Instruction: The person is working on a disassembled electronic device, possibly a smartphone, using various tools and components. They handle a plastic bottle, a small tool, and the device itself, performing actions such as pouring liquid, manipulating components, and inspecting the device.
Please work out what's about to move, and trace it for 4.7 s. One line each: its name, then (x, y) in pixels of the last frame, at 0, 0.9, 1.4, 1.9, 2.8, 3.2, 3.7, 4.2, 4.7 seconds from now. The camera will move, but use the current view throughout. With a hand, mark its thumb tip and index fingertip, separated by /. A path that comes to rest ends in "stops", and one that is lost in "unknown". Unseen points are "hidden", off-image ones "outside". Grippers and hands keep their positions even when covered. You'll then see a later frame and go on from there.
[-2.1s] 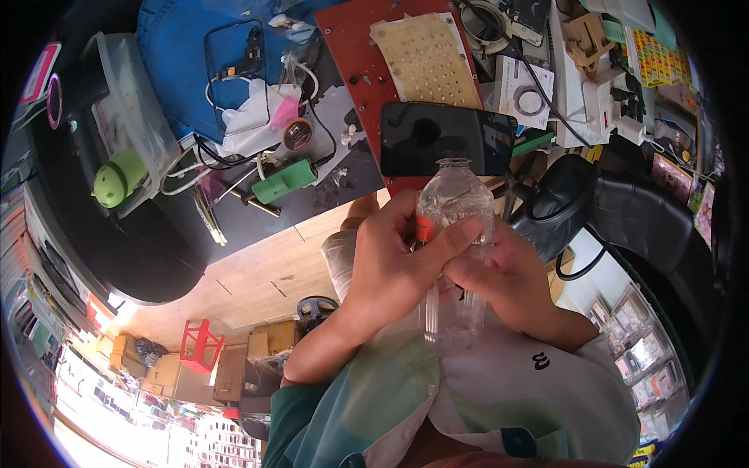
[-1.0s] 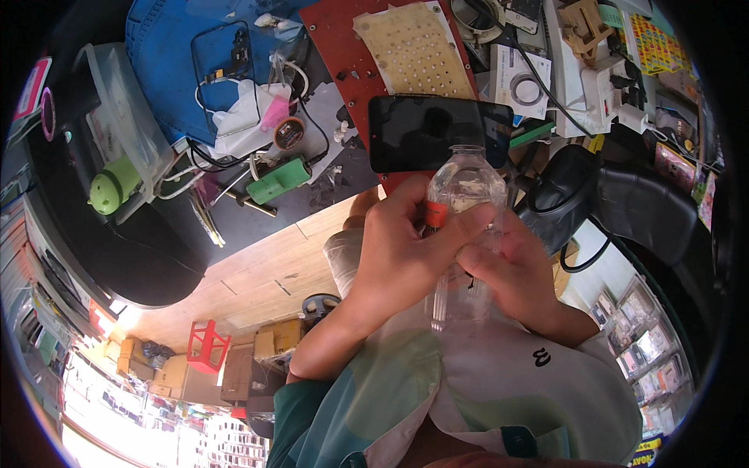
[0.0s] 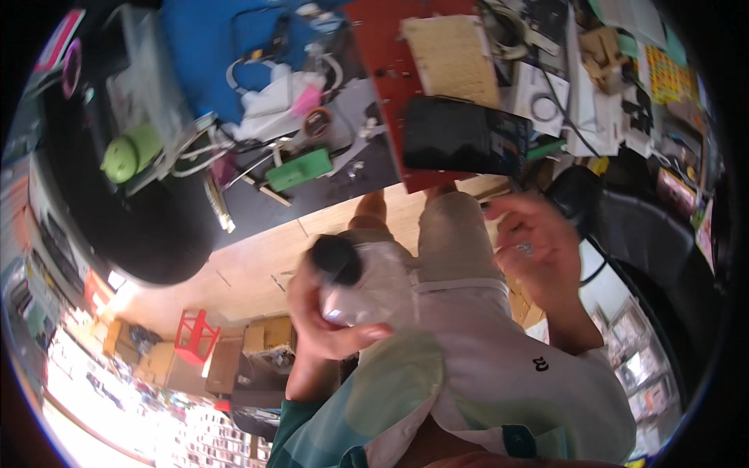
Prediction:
clear plastic bottle with black cap: (360, 284) (178, 235) stops
small thin pry blade: (485, 207) (465, 96) (452, 96) (448, 95) (446, 90) (444, 96) (438, 93) (437, 87) (437, 86)
left hand: (391, 327)/(346, 250) (182, 234)/(169, 242) (231, 254)/(214, 263) (422, 176)/(390, 142) (419, 175)/(396, 141) (420, 178)/(391, 142) (426, 176)/(401, 139) stops
right hand: (492, 258)/(498, 202) (494, 119)/(497, 94) (473, 102)/(479, 90) (458, 96)/(469, 86) (459, 94)/(468, 86) (465, 98)/(472, 91) (459, 93)/(465, 88) (451, 90)/(461, 83) (451, 89)/(460, 82)

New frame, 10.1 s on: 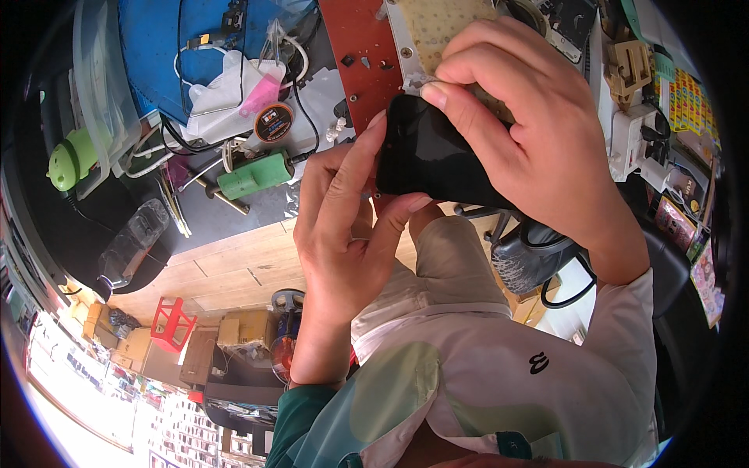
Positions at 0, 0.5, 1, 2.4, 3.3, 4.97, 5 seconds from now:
black smartphone: (447, 154) (448, 154) (448, 154) (446, 152) (447, 152) (461, 161) (462, 160)
small thin pry blade: (417, 84) (416, 84) hidden (431, 91) (429, 86) (431, 93) (432, 92)

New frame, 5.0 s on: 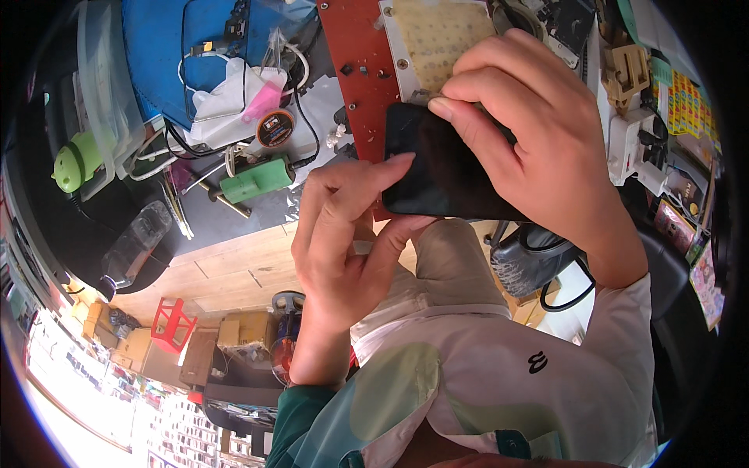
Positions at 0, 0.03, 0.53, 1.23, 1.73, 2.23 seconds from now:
left hand: (424, 217)/(398, 152) (424, 216)/(399, 156) (428, 213)/(389, 160) (429, 227)/(356, 109) stops

